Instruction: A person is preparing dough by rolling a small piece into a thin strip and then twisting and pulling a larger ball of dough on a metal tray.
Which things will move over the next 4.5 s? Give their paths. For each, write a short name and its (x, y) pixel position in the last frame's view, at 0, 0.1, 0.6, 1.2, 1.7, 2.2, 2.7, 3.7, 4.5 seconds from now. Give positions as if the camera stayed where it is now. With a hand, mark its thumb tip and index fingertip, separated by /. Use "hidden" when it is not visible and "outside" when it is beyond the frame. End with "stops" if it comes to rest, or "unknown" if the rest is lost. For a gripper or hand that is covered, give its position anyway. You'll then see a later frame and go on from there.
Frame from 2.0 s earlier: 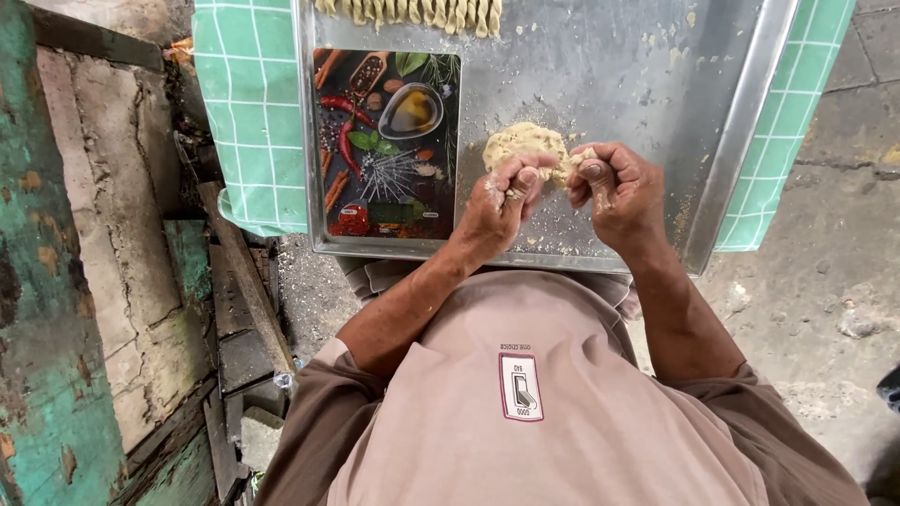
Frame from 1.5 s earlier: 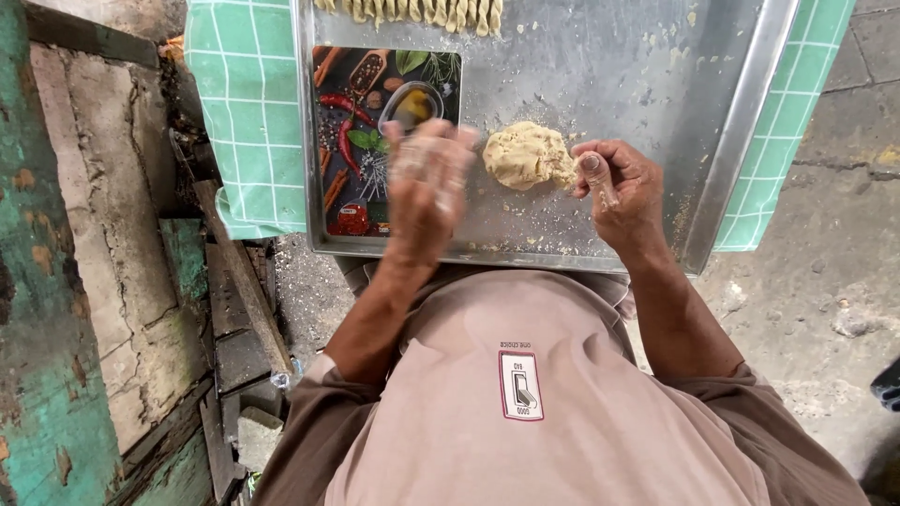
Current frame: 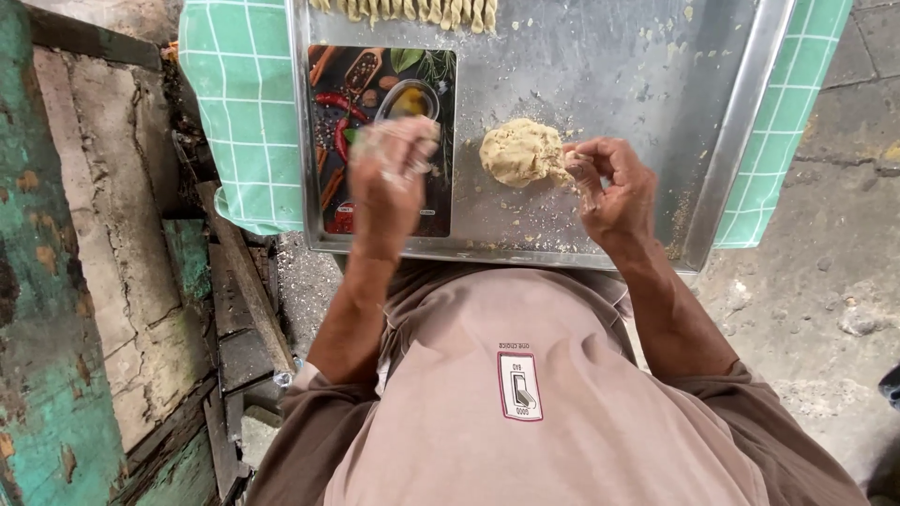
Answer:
small piece of dough: hidden (404, 122) (399, 135) (399, 135) (399, 135) (497, 199) (507, 205) (367, 119) (367, 119)
left hand: (432, 143)/(431, 130) (400, 134)/(395, 118) (320, 130)/(307, 88) (335, 131)/(326, 95) (401, 157)/(385, 110) (498, 214)/(496, 194) (510, 213)/(510, 198) (327, 148)/(311, 91) (349, 139)/(333, 94)
right hand: (567, 161)/(576, 153) (560, 158)/(566, 152) (577, 147)/(570, 136) (576, 147)/(569, 138) (572, 146)/(564, 139) (511, 199)/(509, 189) (516, 201)/(522, 189) (599, 135)/(589, 120) (601, 135)/(588, 122)

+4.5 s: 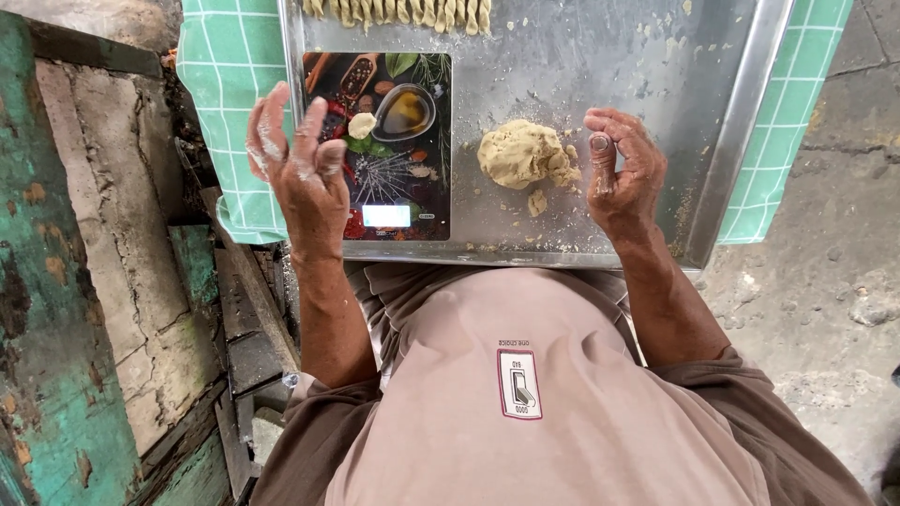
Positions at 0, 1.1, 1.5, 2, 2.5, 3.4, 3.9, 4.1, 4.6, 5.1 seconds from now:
small piece of dough: (361, 125) (532, 189) (533, 210) (540, 177) (531, 189) (525, 170) (529, 193) (536, 188) (542, 189) (544, 182)
left hand: (344, 147)/(327, 101) (529, 196)/(531, 176) (530, 209)/(517, 212) (546, 186)/(539, 192) (533, 178)/(530, 203) (531, 174)/(526, 171) (520, 200)/(534, 192) (524, 193)/(545, 171) (538, 177)/(526, 192) (549, 181)/(549, 173)
right hand: (599, 134)/(586, 121) (537, 189)/(540, 170) (527, 223)/(533, 200) (548, 189)/(550, 181) (530, 196)/(530, 174) (540, 172)/(537, 161) (523, 201)/(526, 186) (541, 185)/(547, 173) (541, 197)/(548, 183) (544, 187)/(554, 168)

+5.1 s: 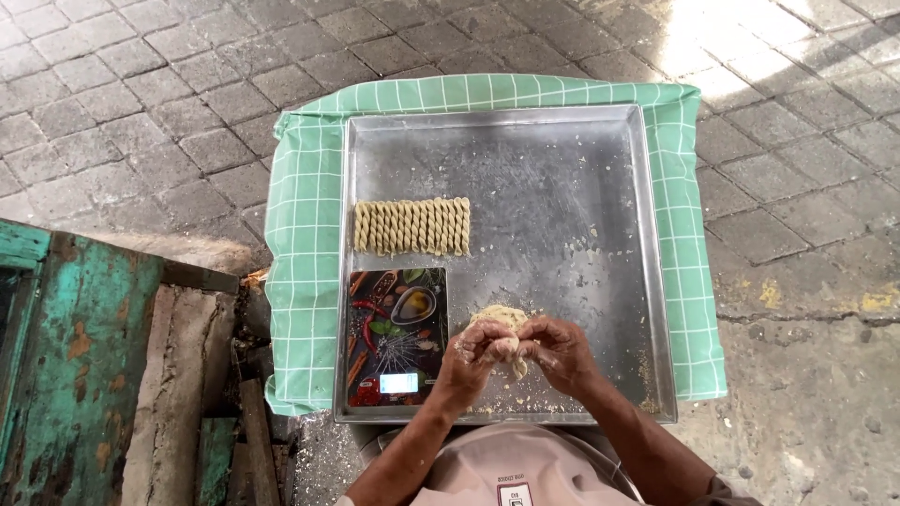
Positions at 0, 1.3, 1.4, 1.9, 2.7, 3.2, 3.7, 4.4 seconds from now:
small piece of dough: (512, 342) (509, 330) (509, 330) (507, 331) (511, 323) (517, 337) (509, 325) (521, 339)
left hand: (511, 338)/(513, 334) (502, 326)/(506, 325) (503, 323)/(504, 319) (505, 332)/(514, 336) (513, 325)/(509, 310) (513, 325)/(523, 335) (511, 325)/(512, 335) (521, 345)/(522, 357)
right hand: (516, 347)/(522, 333) (513, 337)/(514, 321) (513, 342)/(514, 317) (512, 332)/(510, 325) (522, 329)/(519, 318) (518, 342)/(522, 329) (514, 340)/(516, 322) (524, 342)/(523, 332)

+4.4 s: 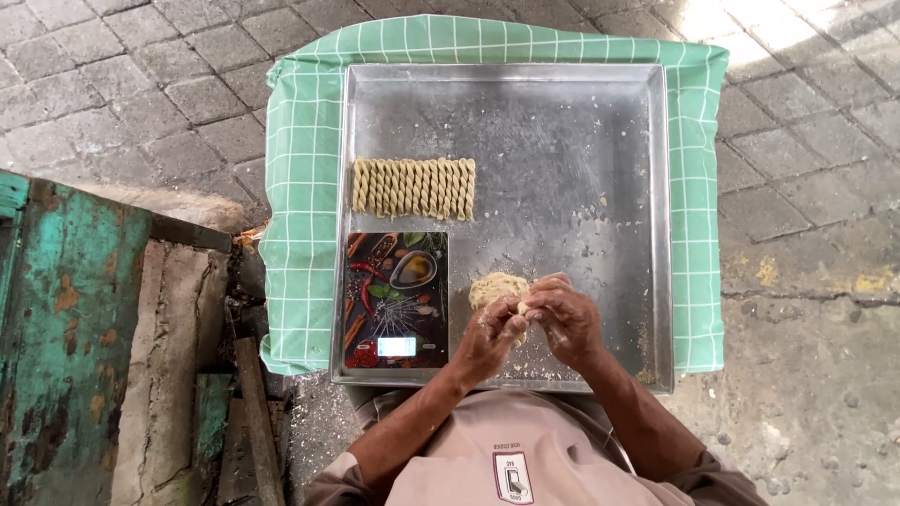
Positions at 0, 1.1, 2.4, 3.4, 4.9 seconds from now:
left hand: (523, 315)/(524, 327) (523, 307)/(526, 313) (522, 306)/(522, 297) (524, 306)/(519, 304) (511, 309)/(509, 302)
right hand: (526, 312)/(525, 302) (527, 323)/(533, 312) (526, 309)/(526, 304) (525, 310)/(525, 300) (519, 308)/(515, 328)

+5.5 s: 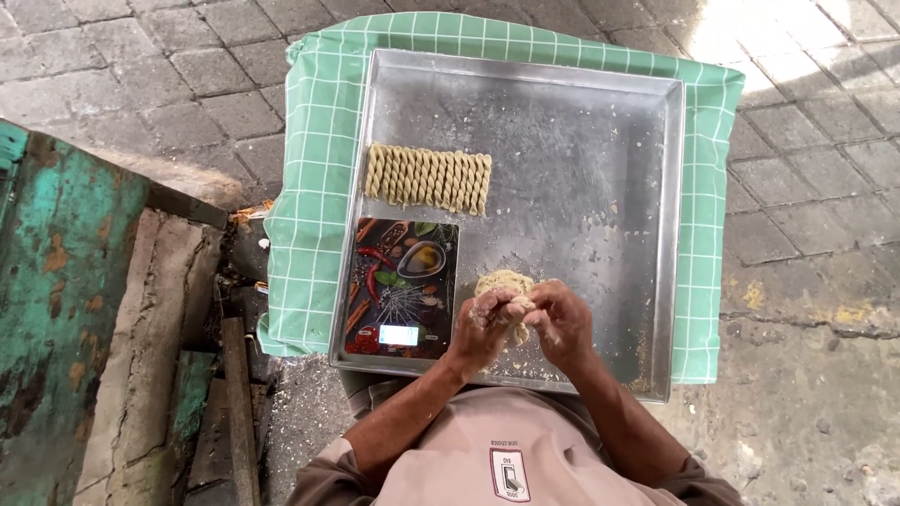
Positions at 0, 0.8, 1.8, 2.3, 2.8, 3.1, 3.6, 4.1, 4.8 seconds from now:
left hand: (521, 306)/(519, 310) (527, 303)/(524, 302) (505, 291)/(513, 306) (510, 292)/(518, 310) (520, 294)/(521, 306) (522, 298)/(523, 306) (521, 304)/(527, 315) (519, 300)/(518, 303) (522, 303)/(523, 290)
right hand: (525, 317)/(534, 301) (531, 311)/(531, 308) (512, 317)/(523, 297) (513, 309)/(516, 295) (520, 315)/(527, 296) (526, 312)/(530, 307) (536, 307)/(539, 300) (530, 305)/(528, 306) (531, 299)/(530, 285)

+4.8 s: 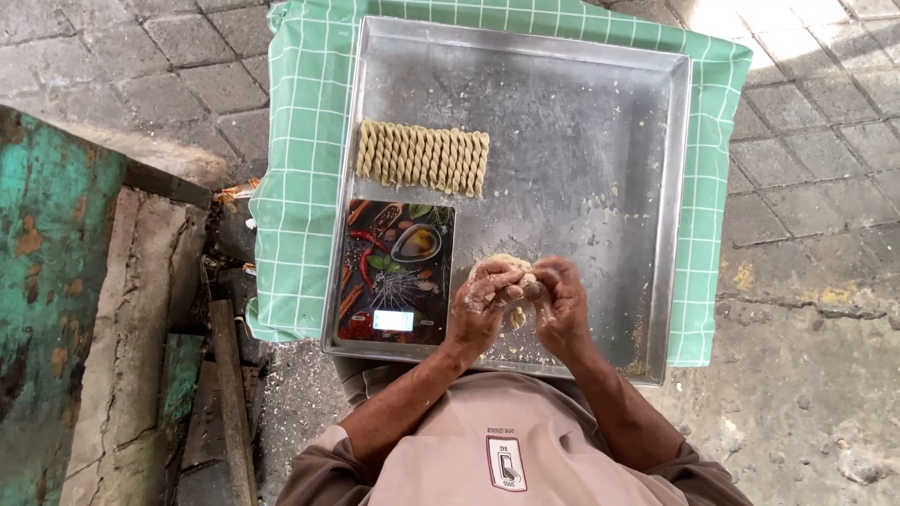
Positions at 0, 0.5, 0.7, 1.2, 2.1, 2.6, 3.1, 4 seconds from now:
left hand: (522, 288)/(522, 275) (522, 280)/(520, 276) (518, 279)/(517, 276) (510, 271)/(515, 286) (514, 281)/(525, 265) (520, 297)/(516, 255) (509, 268)/(516, 237) (477, 306)/(529, 225)
right hand: (530, 284)/(529, 270) (528, 279)/(518, 287) (524, 286)/(519, 296) (517, 296)/(525, 273) (517, 287)/(517, 286) (517, 283)/(515, 259) (529, 291)/(527, 265) (563, 299)/(598, 227)

